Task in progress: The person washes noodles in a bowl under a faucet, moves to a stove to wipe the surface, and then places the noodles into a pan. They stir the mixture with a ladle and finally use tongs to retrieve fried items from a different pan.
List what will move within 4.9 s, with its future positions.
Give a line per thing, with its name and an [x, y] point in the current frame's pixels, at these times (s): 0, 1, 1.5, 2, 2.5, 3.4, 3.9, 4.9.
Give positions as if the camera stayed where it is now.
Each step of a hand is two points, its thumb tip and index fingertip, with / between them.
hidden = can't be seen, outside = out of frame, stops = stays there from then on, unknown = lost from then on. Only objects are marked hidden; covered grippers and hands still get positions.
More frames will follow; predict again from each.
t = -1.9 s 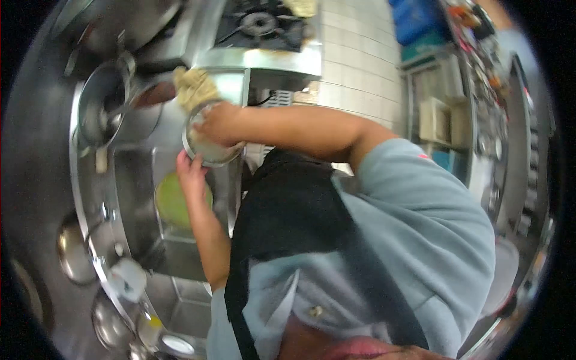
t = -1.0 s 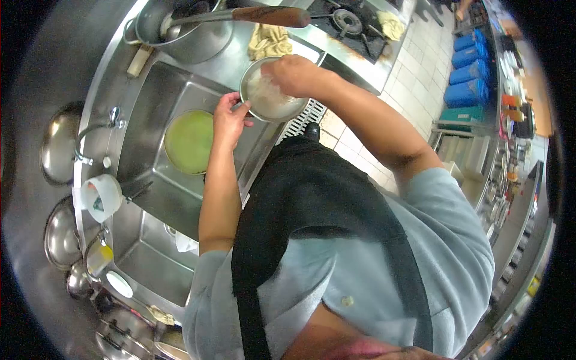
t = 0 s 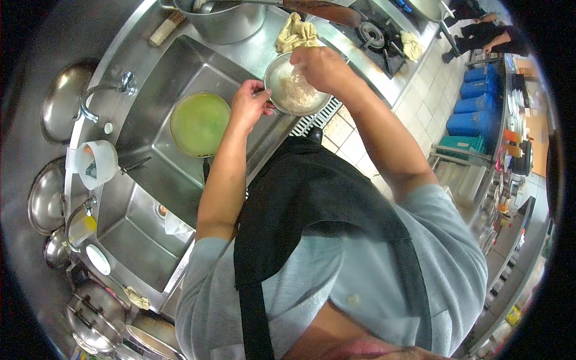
clump of pale noodles: [298, 86] [289, 81] [290, 79] [286, 84] [296, 71] [287, 78] [285, 83] hidden
right hand: [305, 70]/[296, 62] [291, 81]/[301, 70] [305, 77]/[299, 68] [298, 83]/[294, 70] [304, 77]/[300, 56] [298, 80]/[293, 66] [289, 90]/[285, 72] [290, 87]/[285, 80]

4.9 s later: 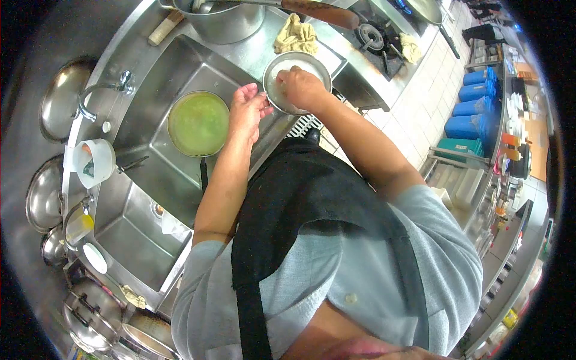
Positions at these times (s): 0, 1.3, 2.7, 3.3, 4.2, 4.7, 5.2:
left hand: [264, 93]/[256, 86] [190, 112]/[189, 110] [125, 72]/[134, 73] [143, 121]/[146, 118] [126, 108]/[110, 103] [129, 128]/[134, 118] [127, 125]/[131, 113]
right hand: [288, 88]/[283, 81] [293, 82]/[293, 65] [293, 80]/[291, 79] [202, 93]/[199, 84] [107, 134]/[112, 135] [110, 137]/[108, 135] [111, 138]/[108, 135]

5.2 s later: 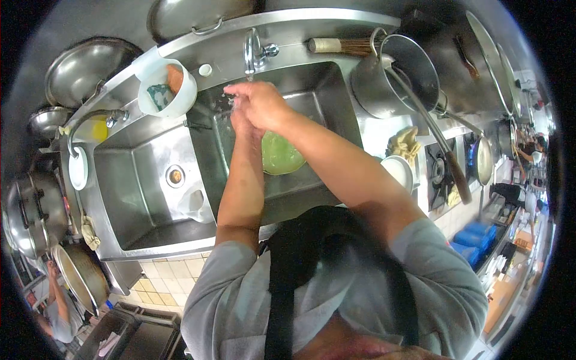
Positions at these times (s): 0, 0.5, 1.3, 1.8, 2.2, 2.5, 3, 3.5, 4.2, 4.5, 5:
small steel bowl: [395, 175] [395, 175] [395, 175] [395, 175] [394, 185] [403, 192] [445, 229] [465, 241] [477, 234] [479, 227] [487, 204]
clump of pale noodles: hidden hidden hidden [382, 185] [383, 185] [392, 188] [437, 225] [457, 231] [483, 233] [484, 223] [501, 194]
left hand: [239, 95]/[251, 87] [280, 93]/[277, 81] [269, 39]/[276, 48] [323, 82]/[315, 85] [378, 184]/[374, 180] [387, 200]/[386, 193] [435, 237]/[435, 232] [461, 241]/[461, 238] [473, 238]/[472, 235] [473, 233]/[473, 231] [482, 211]/[481, 208]
right hand: [235, 101]/[231, 92] [298, 118]/[297, 110] [382, 188]/[382, 175] [406, 234]/[408, 230] [363, 274]/[362, 272] [370, 286]/[369, 284] [445, 284]/[453, 275] [461, 246]/[460, 237] [489, 243]/[491, 239] [489, 232]/[491, 229] [509, 200]/[509, 195]

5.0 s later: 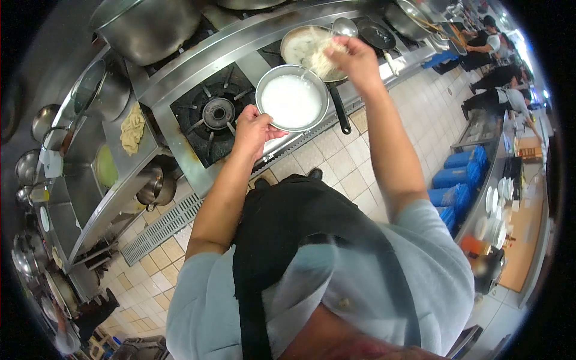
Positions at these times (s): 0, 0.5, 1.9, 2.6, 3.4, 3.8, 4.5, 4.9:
small steel bowl: [292, 98] [270, 105] [275, 103] [272, 102] [277, 94] [275, 94] [279, 97] [277, 98]
clump of pale noodles: [322, 59] [317, 49] [317, 55] stops
left hand: [271, 116]/[267, 113] [259, 128]/[256, 124] [263, 124]/[258, 123] [263, 122]/[259, 120] [266, 115]/[263, 112] stops
right hand: [327, 50]/[330, 43] [324, 40]/[327, 36] [279, 121]/[265, 119] [279, 94]/[270, 85] [323, 34]/[322, 28] [320, 42]/[315, 37] [284, 118]/[279, 115] [286, 119]/[280, 119]

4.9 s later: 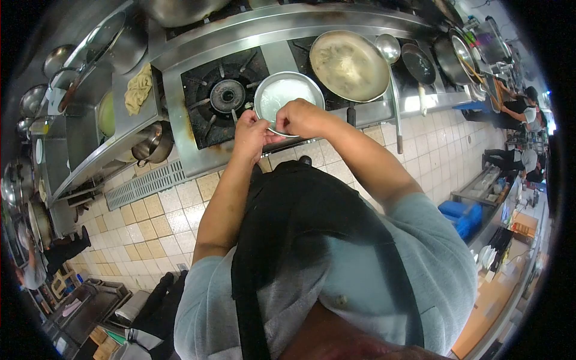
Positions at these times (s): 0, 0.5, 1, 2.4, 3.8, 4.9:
small steel bowl: [289, 103] [292, 102] [292, 107] [138, 159] [96, 122] [96, 122]
left hand: [268, 121]/[266, 116] [275, 123]/[272, 118] [283, 130]/[278, 127] [109, 200]/[107, 201] [61, 175]/[64, 171] [73, 83]/[80, 81]
right hand: [290, 130]/[283, 128] [298, 105]/[294, 99] [358, 66]/[357, 55] [134, 179]/[128, 175] [91, 107]/[98, 97] [125, 110]/[132, 103]

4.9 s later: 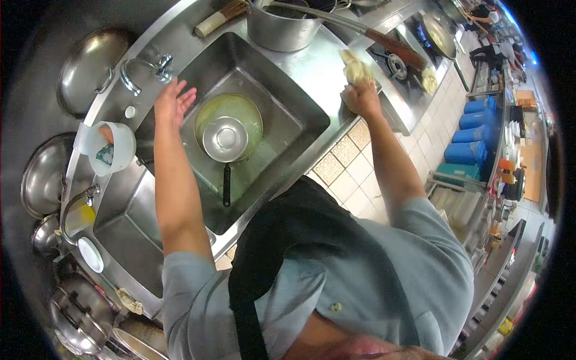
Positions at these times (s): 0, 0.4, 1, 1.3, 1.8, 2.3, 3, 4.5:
tan-yellow cloth: [356, 72] [304, 83] [327, 75] stops
left hand: [174, 80]/[176, 81] [163, 50]/[178, 61] [171, 87]/[180, 88] [152, 124]/[167, 105] [158, 96]/[169, 87] [159, 63]/[170, 62] [159, 54]/[174, 51] [445, 91]/[441, 72]
right hand: [350, 87]/[357, 78] [317, 73]/[314, 67] [271, 91]/[268, 76] [162, 117]/[158, 113] [166, 107]/[166, 103] [282, 93]/[281, 89] [360, 221]/[362, 222] [428, 213]/[426, 216]

